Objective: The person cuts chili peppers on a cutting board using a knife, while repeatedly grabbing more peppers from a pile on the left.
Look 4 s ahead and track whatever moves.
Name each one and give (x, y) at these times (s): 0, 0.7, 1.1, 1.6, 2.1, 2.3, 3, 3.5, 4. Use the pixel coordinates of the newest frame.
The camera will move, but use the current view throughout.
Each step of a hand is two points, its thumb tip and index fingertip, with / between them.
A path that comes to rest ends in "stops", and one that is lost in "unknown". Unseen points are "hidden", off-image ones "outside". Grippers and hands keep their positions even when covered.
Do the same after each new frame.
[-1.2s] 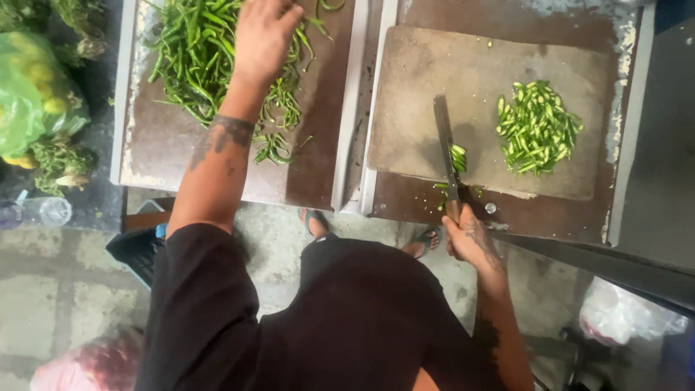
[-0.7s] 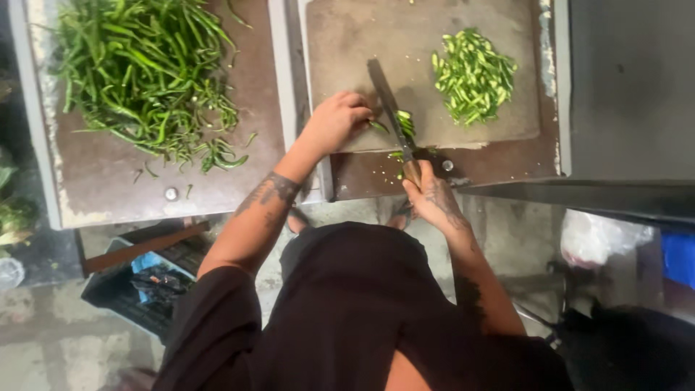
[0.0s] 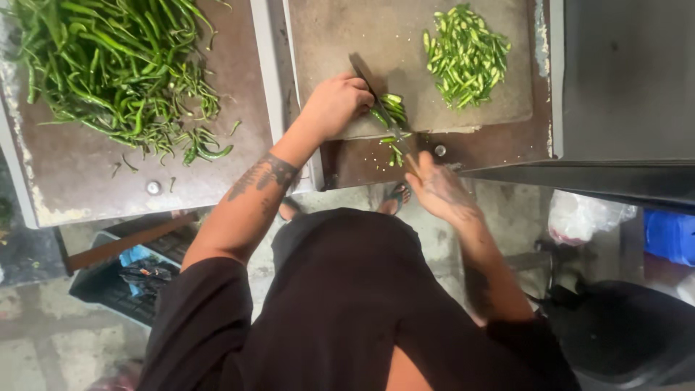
kitchen knife: (386, 114) (391, 125) (376, 109) (381, 109) (395, 132) (383, 112) (396, 118) (432, 82) (405, 106)
green chili pepper: hidden hidden hidden hidden hidden hidden hidden (273, 35) (382, 112)
small bunch of chili slices: (394, 108) (394, 108) (394, 108) (394, 108) (394, 108) (394, 108) (394, 108) (445, 73) hidden
left hand: (363, 111)/(368, 106) (365, 112)/(371, 108) (363, 114)/(369, 107) (363, 112)/(368, 109) (368, 109)/(369, 108) (358, 110)/(361, 108) (170, 31)/(173, 32) (253, 49)/(257, 38) (365, 113)/(372, 101)
right hand: (413, 180)/(425, 171) (416, 182)/(427, 174) (389, 167)/(402, 157) (404, 175)/(416, 165) (401, 185)/(407, 176) (390, 175)/(399, 168) (402, 177)/(409, 174) (436, 150)/(448, 155) (421, 175)/(434, 164)

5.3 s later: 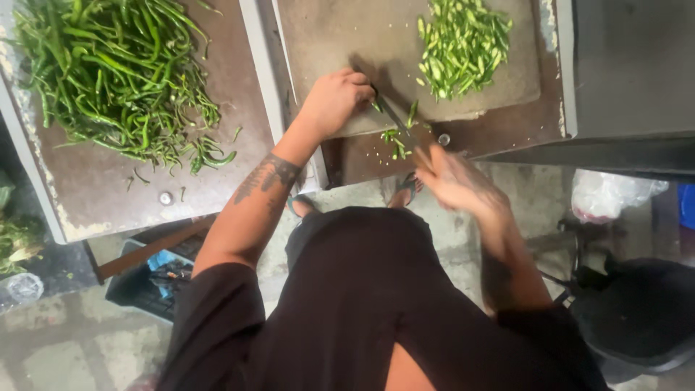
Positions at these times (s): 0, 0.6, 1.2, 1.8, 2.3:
kitchen knife: (396, 119) (378, 97) (385, 103) (408, 111) (389, 86)
green chili pepper: (375, 104) (373, 104) (376, 102) (375, 96) (382, 78)
left hand: (366, 102)/(371, 99) (361, 100)/(366, 93) (365, 102)/(370, 93) (371, 95)/(371, 92) (381, 89)/(381, 85)
right hand: (415, 168)/(425, 158) (401, 160)/(415, 150) (402, 165)/(414, 151) (420, 161)/(432, 158) (405, 147)/(407, 143)

